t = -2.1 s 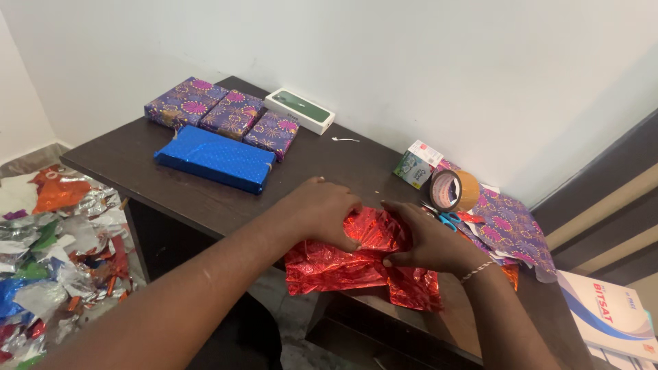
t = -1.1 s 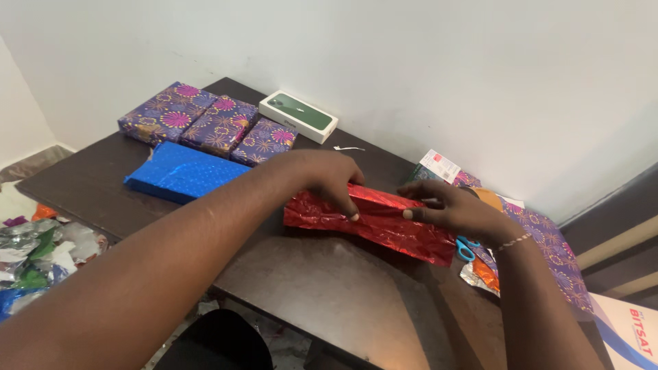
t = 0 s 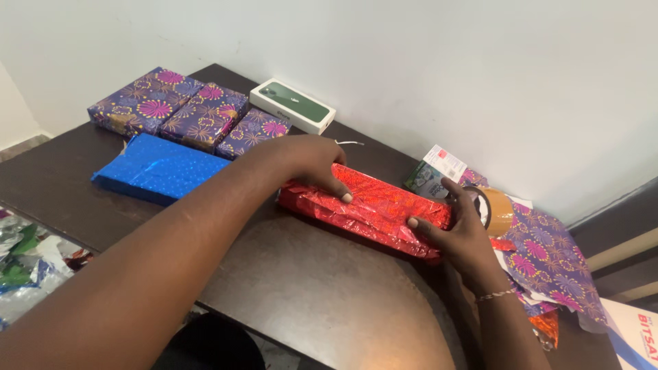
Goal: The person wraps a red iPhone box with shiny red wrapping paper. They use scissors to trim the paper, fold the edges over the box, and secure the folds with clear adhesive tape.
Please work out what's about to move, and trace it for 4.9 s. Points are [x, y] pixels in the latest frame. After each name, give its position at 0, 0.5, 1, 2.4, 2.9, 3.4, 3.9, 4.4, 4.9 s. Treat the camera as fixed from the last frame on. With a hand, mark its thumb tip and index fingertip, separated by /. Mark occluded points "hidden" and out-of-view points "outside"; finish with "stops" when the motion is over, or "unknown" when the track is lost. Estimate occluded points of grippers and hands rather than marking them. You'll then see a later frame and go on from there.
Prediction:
box wrapped in shiny red paper: [368, 209] [368, 215] [363, 212] [358, 195] [359, 198] [354, 192] [358, 191] stops
left hand: [345, 202]/[339, 163] [343, 230]/[351, 205] [342, 229]/[346, 210] [334, 212]/[331, 196] [334, 211]/[332, 193] [335, 212]/[331, 197] [325, 208]/[323, 194] [276, 166]/[269, 161] [305, 197]/[282, 165]
right hand: [411, 222]/[445, 182] [410, 221]/[438, 179] [405, 224]/[419, 190] [432, 216]/[428, 227] [429, 246]/[431, 237] [390, 223]/[402, 192] [378, 225]/[377, 212] [389, 228]/[388, 215] [393, 228]/[392, 216]

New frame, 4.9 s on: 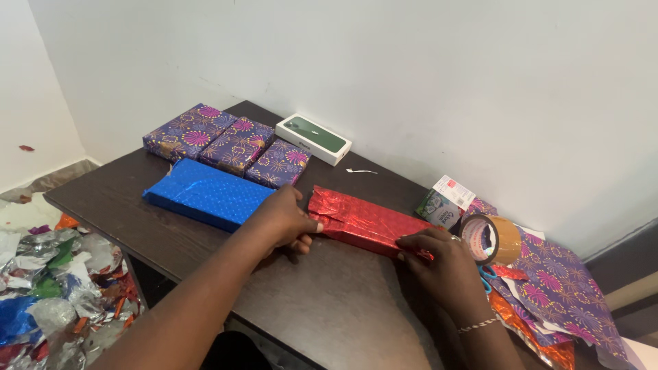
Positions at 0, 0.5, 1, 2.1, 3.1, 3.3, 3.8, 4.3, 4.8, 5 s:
box wrapped in shiny red paper: [372, 223] [371, 224] [369, 224] [369, 220] [381, 243] [381, 237] [387, 234] stops
left hand: [322, 225]/[302, 197] [300, 184]/[304, 177] [387, 256]/[390, 219] [370, 247]/[377, 241] [382, 220]/[374, 225] [378, 213]/[371, 218] [379, 207]/[371, 212] stops
right hand: [403, 256]/[402, 245] [404, 257]/[403, 245] [407, 258]/[402, 246] [411, 251]/[405, 238] [392, 243]/[411, 197] [448, 221]/[474, 189] [487, 220]/[480, 202] [485, 228]/[485, 213] [461, 227]/[450, 236] [486, 229]/[463, 230]

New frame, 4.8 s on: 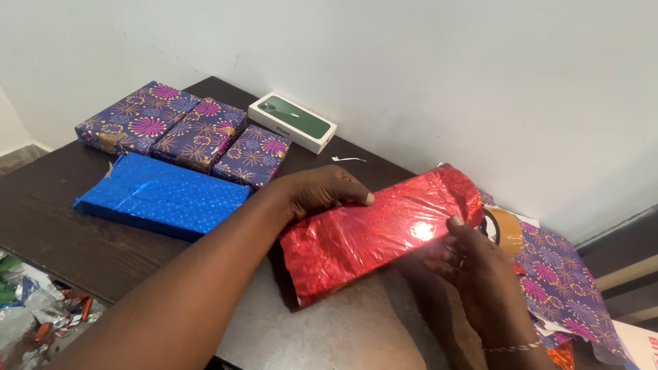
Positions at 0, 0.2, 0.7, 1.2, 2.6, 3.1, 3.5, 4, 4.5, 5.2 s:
box wrapped in shiny red paper: [380, 231] [378, 234] [434, 196] [454, 211] [475, 204] [459, 204] [466, 203] [436, 202] [403, 185] [370, 202]
left hand: [369, 201]/[365, 210] [369, 203]/[361, 210] [400, 210]/[412, 184] [430, 239]/[446, 219] [373, 167]/[385, 193] [360, 172]/[360, 173] [376, 170]/[382, 198] [408, 194]/[405, 194] [381, 181]/[377, 178] [364, 197]/[354, 193]
right hand: [460, 224]/[447, 232] [489, 227]/[462, 225] [458, 226]/[418, 224] [466, 223]/[442, 222] [489, 217]/[473, 215] [467, 221]/[456, 219] [473, 220]/[458, 217] [446, 215]/[432, 214] [471, 221]/[452, 210] [390, 249]/[409, 215]

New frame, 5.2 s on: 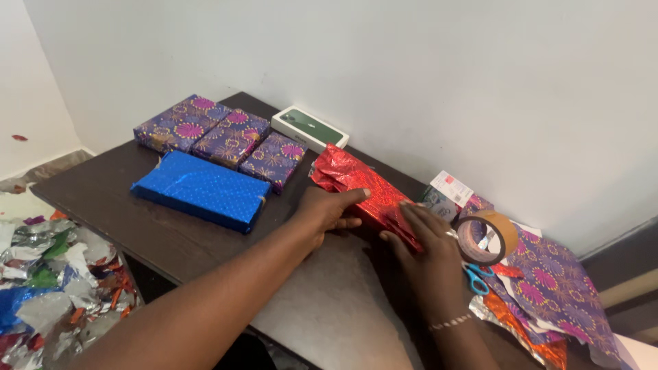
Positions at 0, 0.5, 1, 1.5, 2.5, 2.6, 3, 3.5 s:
box wrapped in shiny red paper: [370, 197] [372, 210] [372, 206] [372, 207] [367, 216] [369, 215] [358, 207] [354, 205]
roll of brown tape: [486, 237] [486, 237] [486, 237] [486, 237] [493, 225] [489, 207] [396, 209] [392, 214]
left hand: [365, 193]/[357, 191] [344, 190]/[319, 185] [361, 230]/[374, 209] [357, 228]/[358, 231] [377, 230]/[376, 204] [380, 231]/[376, 200] [386, 255]/[369, 172] [383, 252]/[377, 171]
right hand: [387, 236]/[403, 207] [376, 238]/[379, 220] [379, 239]/[381, 220] [380, 240]/[381, 219] [488, 228]/[536, 216] [479, 224]/[527, 207] [384, 237]/[421, 221] [391, 245]/[416, 225]

